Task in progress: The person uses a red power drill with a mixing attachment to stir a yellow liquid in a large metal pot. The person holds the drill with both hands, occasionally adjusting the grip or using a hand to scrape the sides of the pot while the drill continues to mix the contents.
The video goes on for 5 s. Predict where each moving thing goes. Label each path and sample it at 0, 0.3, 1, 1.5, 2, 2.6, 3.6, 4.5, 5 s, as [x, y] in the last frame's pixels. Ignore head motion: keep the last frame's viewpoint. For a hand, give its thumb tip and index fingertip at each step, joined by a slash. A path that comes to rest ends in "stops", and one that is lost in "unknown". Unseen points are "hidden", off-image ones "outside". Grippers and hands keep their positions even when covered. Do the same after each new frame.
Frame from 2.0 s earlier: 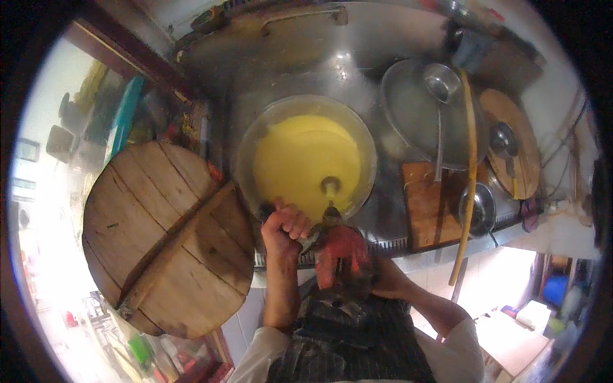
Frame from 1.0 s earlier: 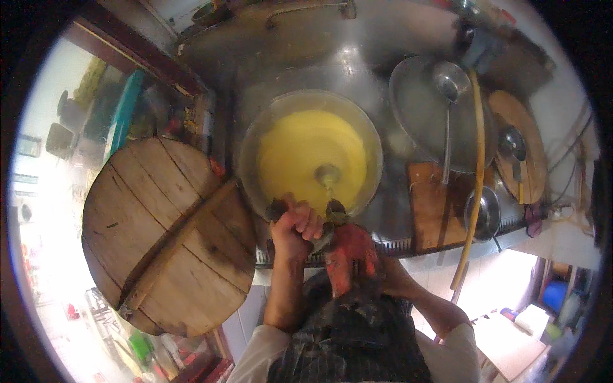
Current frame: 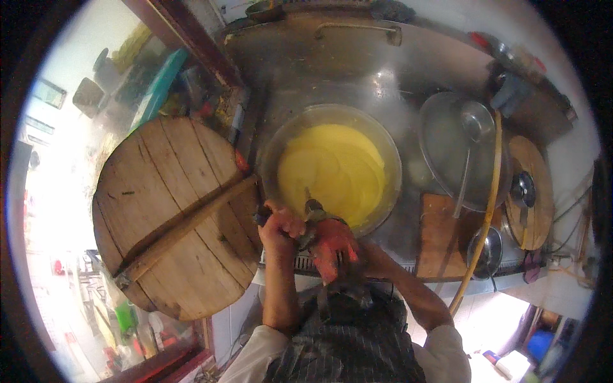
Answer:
red power drill with mixing attachment: [333, 249] [342, 264] [326, 226] [339, 230] [289, 264] [364, 268] [355, 249] [352, 266] [333, 228]
left hand: [282, 214]/[276, 213] [292, 225]/[286, 228] [274, 185]/[269, 183] [297, 179]/[293, 177] [230, 212]/[230, 219] [338, 222]/[331, 220] [316, 210]/[313, 208] [300, 230]/[296, 230] [288, 190]/[283, 190]
right hand: [349, 272]/[346, 249] [355, 291]/[352, 261] [340, 259]/[341, 234] [351, 265]/[359, 243] [333, 312]/[328, 300] [366, 285]/[362, 266] [366, 271]/[366, 259] [362, 285]/[359, 263] [347, 256]/[345, 242]

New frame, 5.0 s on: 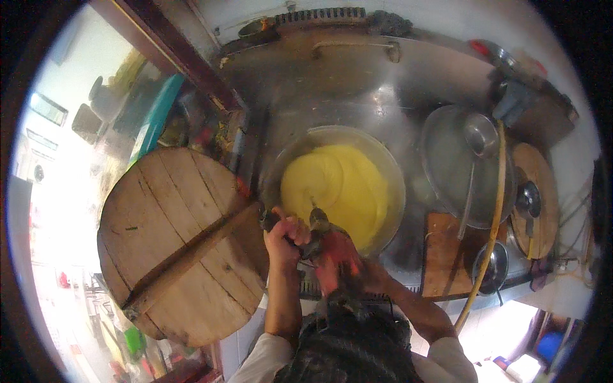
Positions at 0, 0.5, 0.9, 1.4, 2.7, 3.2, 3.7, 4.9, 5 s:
red power drill with mixing attachment: [336, 257] [345, 254] [299, 284] [317, 272] [335, 235] [313, 262] [287, 268] [312, 301] [310, 297]
left hand: [289, 223]/[284, 224] [304, 211]/[300, 208] [248, 227]/[242, 238] [261, 227]/[259, 237] [292, 193]/[289, 190] [275, 200]/[271, 205] [245, 201]/[238, 211] [254, 242]/[250, 248] [249, 241]/[246, 245]
right hand: [352, 281]/[349, 267] [356, 284]/[362, 267] [330, 329]/[331, 316] [343, 303]/[333, 279] [346, 269]/[347, 245] [329, 304]/[327, 286] [312, 322]/[303, 308] [343, 345]/[332, 326] [340, 341]/[330, 321]

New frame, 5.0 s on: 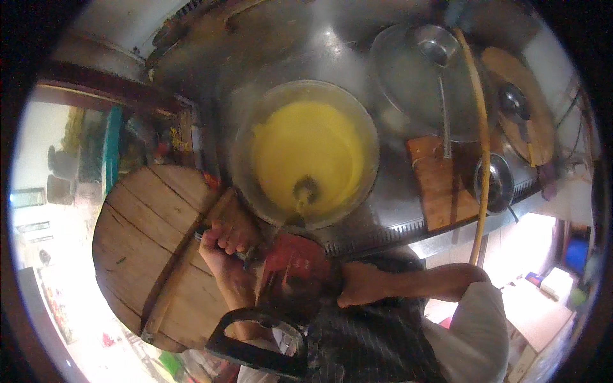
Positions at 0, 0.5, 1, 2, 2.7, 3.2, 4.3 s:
red power drill with mixing attachment: [295, 266] [298, 227] [314, 207] [314, 242] [361, 253] [329, 200] [328, 262]
left hand: [217, 229]/[216, 234] [231, 199]/[228, 200] [253, 172]/[251, 170] [248, 234]/[246, 233] [301, 232]/[294, 233] [273, 179]/[267, 177] [256, 251]/[252, 250]
right hand: [342, 305]/[328, 285] [327, 258]/[312, 234] [334, 234]/[332, 214] [348, 270]/[339, 235] [373, 263]/[363, 249] [351, 219]/[345, 204] [369, 278]/[353, 253]

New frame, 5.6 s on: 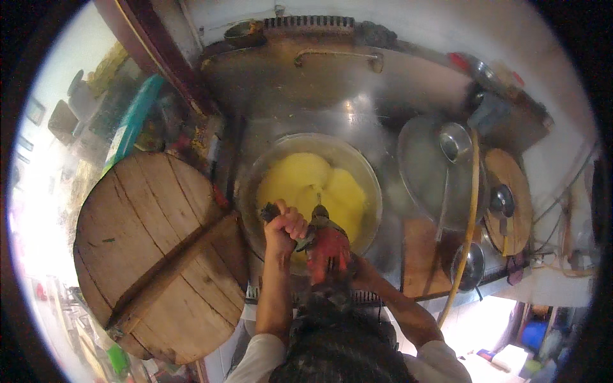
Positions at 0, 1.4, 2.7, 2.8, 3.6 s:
red power drill with mixing attachment: [329, 253] [361, 298] [349, 303] [350, 304] [337, 311]
left hand: [289, 218]/[282, 217] [332, 261]/[330, 257] [302, 269]/[310, 270] [300, 270]/[309, 271] [286, 280]/[280, 281]
right hand: [338, 281]/[338, 255] [356, 313]/[349, 291] [357, 315]/[356, 298] [359, 317]/[357, 301] [353, 328]/[349, 314]

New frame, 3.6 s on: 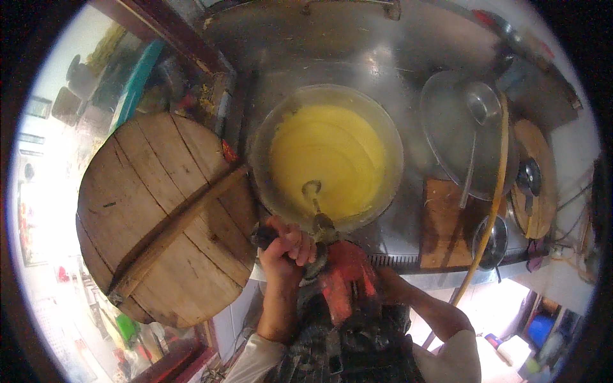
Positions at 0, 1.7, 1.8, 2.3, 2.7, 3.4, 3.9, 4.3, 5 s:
red power drill with mixing attachment: [346, 278] [323, 214] [324, 212] [324, 207] [324, 206] [377, 169] [378, 158] [384, 151] [374, 146]
left hand: [288, 239]/[283, 239] [265, 179]/[261, 178] [264, 173]/[260, 171] [277, 149]/[274, 150] [303, 105]/[303, 112] [283, 274]/[277, 261] [265, 211]/[267, 205] [304, 226]/[308, 223] [342, 237]/[347, 230]
right hand: [364, 297]/[362, 281] [343, 235]/[337, 223] [342, 238]/[338, 221] [327, 244]/[335, 221] [336, 277]/[335, 266] [370, 245]/[357, 227] [380, 229]/[364, 214] [391, 217]/[371, 203] [383, 214]/[366, 200]

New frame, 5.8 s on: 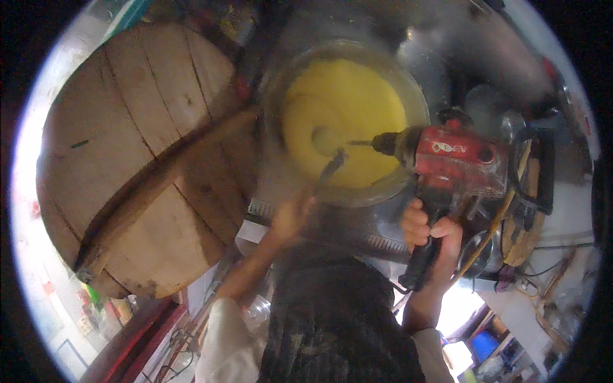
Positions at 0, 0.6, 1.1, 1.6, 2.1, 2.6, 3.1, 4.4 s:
red power drill with mixing attachment: [458, 161] [455, 173] [451, 182] [447, 176] [449, 178] [447, 176] [445, 177] [453, 179]
metal spatula scraper: [333, 166] [295, 161] [286, 170] [308, 166] [276, 176] [320, 212] hidden [276, 140]
left hand: [311, 201]/[309, 186] [277, 185]/[278, 186] [269, 189]/[263, 184] [285, 199]/[282, 189] [261, 202]/[259, 193] [293, 236]/[299, 228] [300, 204]/[306, 189] [276, 209]/[268, 195]
right hand: [439, 231]/[421, 204] [433, 244]/[418, 218] [427, 252]/[413, 226] [425, 253]/[410, 228] [423, 254]/[409, 228] [424, 252]/[408, 226] [422, 254]/[407, 227] [430, 250]/[414, 224]

